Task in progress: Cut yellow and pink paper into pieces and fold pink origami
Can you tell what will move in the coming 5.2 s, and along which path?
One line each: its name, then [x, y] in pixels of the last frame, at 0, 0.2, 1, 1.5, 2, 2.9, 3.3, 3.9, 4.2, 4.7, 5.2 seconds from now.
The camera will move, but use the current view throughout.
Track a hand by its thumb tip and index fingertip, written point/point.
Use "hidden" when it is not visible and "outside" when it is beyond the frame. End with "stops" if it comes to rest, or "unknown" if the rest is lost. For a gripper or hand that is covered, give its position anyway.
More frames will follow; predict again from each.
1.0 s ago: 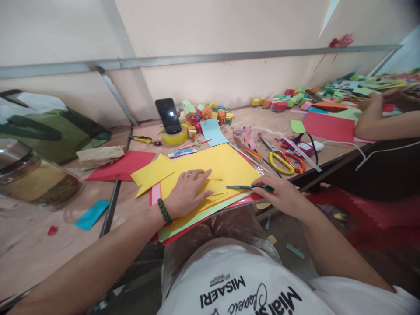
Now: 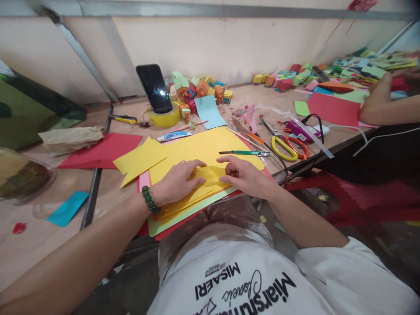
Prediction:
green craft knife: [245, 153] [245, 153] [245, 153] [245, 153] [245, 153] [245, 153] [253, 149] [253, 180] [252, 183] [253, 185] [252, 188]
left hand: [204, 178]/[205, 167] [203, 179]/[206, 159] [201, 181]/[210, 188] [198, 190]/[207, 193] [193, 192]/[202, 192] [191, 193]/[199, 182] [201, 190]/[192, 172] [202, 176]/[203, 162] [207, 180]/[214, 166] stops
right hand: [221, 177]/[216, 164] [222, 177]/[216, 162] [224, 180]/[213, 188] [235, 182]/[233, 190] [228, 188]/[222, 194] [257, 156]/[250, 151] [263, 159]/[256, 155] [254, 180]/[248, 177] [253, 183]/[247, 181] [254, 185]/[248, 183] [256, 187]/[249, 187]

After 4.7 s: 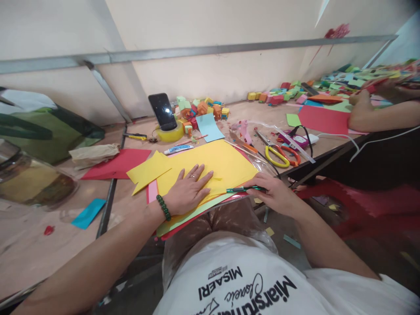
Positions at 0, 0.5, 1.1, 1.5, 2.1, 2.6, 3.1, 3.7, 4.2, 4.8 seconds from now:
green craft knife: [247, 189] [245, 191] [243, 193] [241, 194] [238, 196] [234, 197] [230, 197] [225, 201] [225, 198] [220, 200]
left hand: [210, 188]/[212, 174] [209, 188]/[212, 174] [209, 188]/[212, 174] [210, 187]/[212, 174] [210, 186]/[212, 172] [193, 189]/[199, 175] [193, 189]/[199, 175] unknown
right hand: [249, 189]/[244, 189] [251, 192]/[245, 192] [249, 193]/[243, 194] [248, 194]/[242, 195] [248, 196]/[241, 196] [242, 195]/[236, 195] [238, 197]/[232, 198] [234, 200]/[228, 200] [236, 197]/[231, 197] [230, 200]/[225, 200]

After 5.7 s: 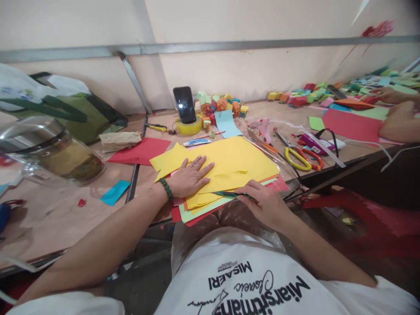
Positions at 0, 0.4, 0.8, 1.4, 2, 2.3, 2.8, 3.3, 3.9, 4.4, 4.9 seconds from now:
green craft knife: [234, 194] [236, 195] [235, 195] [232, 197] [226, 198] [230, 203] [258, 152] [256, 155] stops
yellow paper strip: [220, 181] [220, 181] [220, 181] [220, 181] [220, 181] [220, 181] [222, 169] [155, 198] [162, 228] [152, 219] [142, 211]
yellow paper strip: hidden hidden hidden hidden hidden hidden [223, 190] [223, 190] [223, 190] [223, 190] [224, 180]
left hand: [209, 178]/[213, 164] [213, 177]/[215, 160] [231, 183]/[232, 162] [231, 183]/[232, 161] [232, 183]/[232, 162] [229, 183]/[227, 164] [213, 183]/[210, 175] [155, 214]/[140, 210] [152, 222]/[152, 224] unknown
right hand: [240, 195]/[235, 194] [245, 196]/[239, 194] [243, 196]/[237, 195] [239, 197]/[233, 196] [230, 199]/[225, 199] [250, 204]/[241, 200] [270, 156]/[262, 153] [244, 195]/[232, 181] [247, 193]/[235, 182] [238, 177]/[238, 180] [239, 168]/[245, 178]

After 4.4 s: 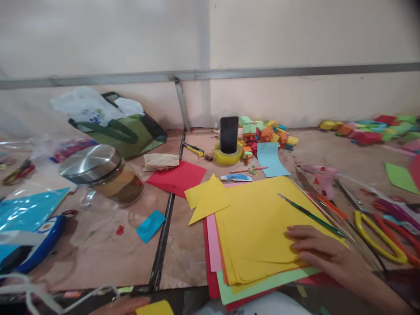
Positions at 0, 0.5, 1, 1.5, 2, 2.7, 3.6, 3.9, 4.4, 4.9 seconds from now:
yellow paper strip: [195, 301] [186, 284] [177, 269] [190, 224] stops
yellow paper strip: [266, 251] [273, 245] [276, 253] [283, 248] [236, 215] [218, 210] [227, 213] stops
pink paper sheet: [214, 243] [214, 243] [214, 243] [214, 243] [214, 243] [214, 243] [214, 243] [214, 243] [220, 227] [226, 216]
stack of yellow paper sheets: [266, 226] [266, 226] [266, 226] [266, 226] [266, 226] [266, 226] [277, 221] [281, 222] [287, 217] [283, 218]
right hand: [299, 256]/[291, 250] [305, 248]/[305, 254] [314, 269]/[305, 265] [325, 256]/[316, 260] [314, 238]/[308, 225] [283, 266]/[274, 243] [284, 261]/[276, 244] [292, 250]/[279, 242] [288, 248]/[279, 248] [287, 247]/[283, 253]

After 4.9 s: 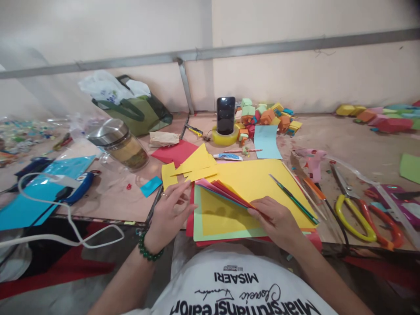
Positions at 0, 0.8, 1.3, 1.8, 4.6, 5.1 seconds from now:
pink paper sheet: [211, 187] [221, 209] [201, 186] [171, 151] hidden hidden
stack of yellow paper sheets: [253, 187] [256, 184] [266, 200] stops
left hand: [193, 202]/[192, 184] [196, 192]/[206, 199] unknown
right hand: [250, 209]/[249, 215] [266, 210]/[251, 206] [256, 219]/[247, 203] [284, 270]/[301, 202] [241, 162]/[241, 160] [292, 209]/[277, 170]

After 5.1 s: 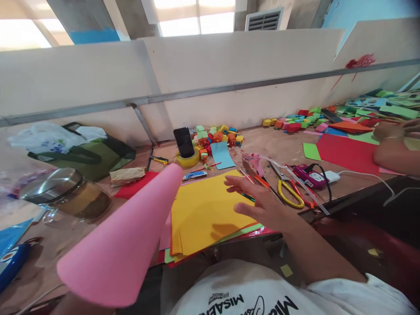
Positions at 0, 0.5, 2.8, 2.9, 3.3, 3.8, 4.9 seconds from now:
pink paper sheet: hidden [191, 184] [213, 201] [213, 205] [222, 231] [213, 207] [216, 200]
right hand: [233, 202]/[223, 177] [253, 170]/[228, 164] [227, 174]/[222, 167] [235, 187]/[231, 186] [240, 230]/[232, 227] [238, 209]/[242, 216] [239, 193]/[242, 184]

